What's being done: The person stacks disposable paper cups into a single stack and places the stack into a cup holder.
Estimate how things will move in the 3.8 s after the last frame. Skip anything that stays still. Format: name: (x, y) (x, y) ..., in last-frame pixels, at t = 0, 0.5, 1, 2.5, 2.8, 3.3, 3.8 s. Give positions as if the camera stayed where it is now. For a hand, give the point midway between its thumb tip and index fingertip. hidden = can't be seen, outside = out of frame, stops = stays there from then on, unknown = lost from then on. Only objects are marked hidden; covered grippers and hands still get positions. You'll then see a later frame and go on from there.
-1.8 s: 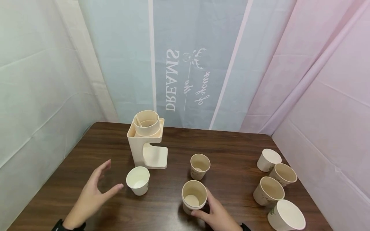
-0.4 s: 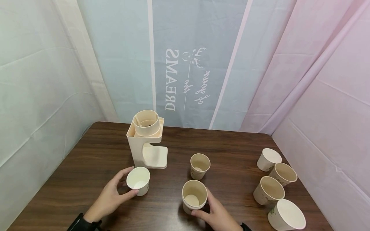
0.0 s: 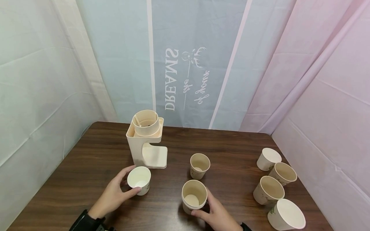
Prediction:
white paper cup with green print: (139, 180) (139, 180) (147, 177) (196, 187) (197, 190) (195, 193) (195, 194)
left hand: (140, 178) (140, 177) (147, 173) (199, 186) (201, 189) (199, 192) (198, 193)

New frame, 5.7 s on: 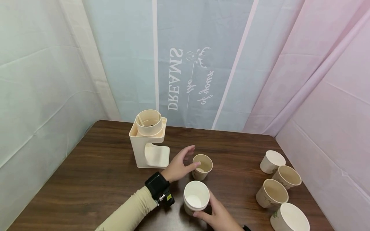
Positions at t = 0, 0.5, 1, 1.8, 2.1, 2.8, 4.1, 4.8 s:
brown paper cup: (202, 167) (202, 166) (202, 166) (198, 165) (198, 163) (200, 161) (199, 186) (198, 191)
left hand: (200, 156) (205, 162) (206, 165) (202, 161) (202, 158) (204, 157) (205, 187) (204, 191)

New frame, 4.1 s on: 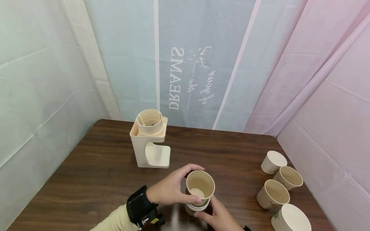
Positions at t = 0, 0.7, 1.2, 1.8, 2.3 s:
brown paper cup: (200, 187) (199, 191) (198, 194) stops
left hand: (205, 187) (204, 191) (203, 194) (203, 194) (200, 197)

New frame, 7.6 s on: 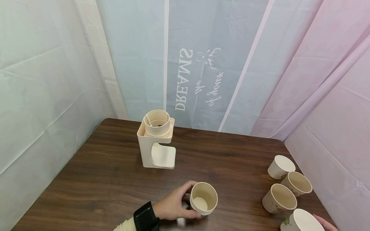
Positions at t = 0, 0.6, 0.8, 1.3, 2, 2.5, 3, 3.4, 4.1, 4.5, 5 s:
white paper cup with green print: hidden hidden (305, 216) (277, 203) (232, 192) (214, 190) (209, 194) (206, 196) stops

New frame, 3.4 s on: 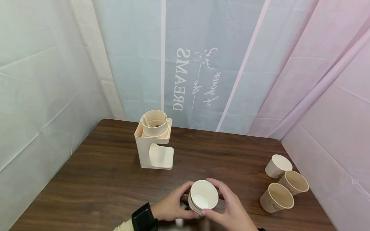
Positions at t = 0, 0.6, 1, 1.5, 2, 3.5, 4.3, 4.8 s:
right hand: (206, 197) (204, 198) (204, 197) (206, 199) (206, 199) (299, 192) (301, 194) (297, 194)

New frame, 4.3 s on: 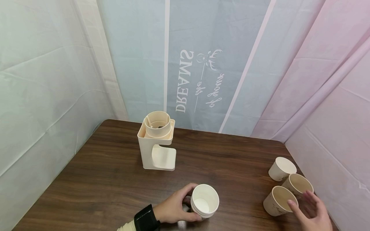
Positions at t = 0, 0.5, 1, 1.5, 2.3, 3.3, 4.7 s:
brown paper cup: (280, 201) (280, 201) (281, 201) (281, 201) (277, 199) (255, 187) (212, 193)
right hand: (305, 197) (301, 198) (295, 200) (291, 201) (285, 197) (262, 188) (213, 193)

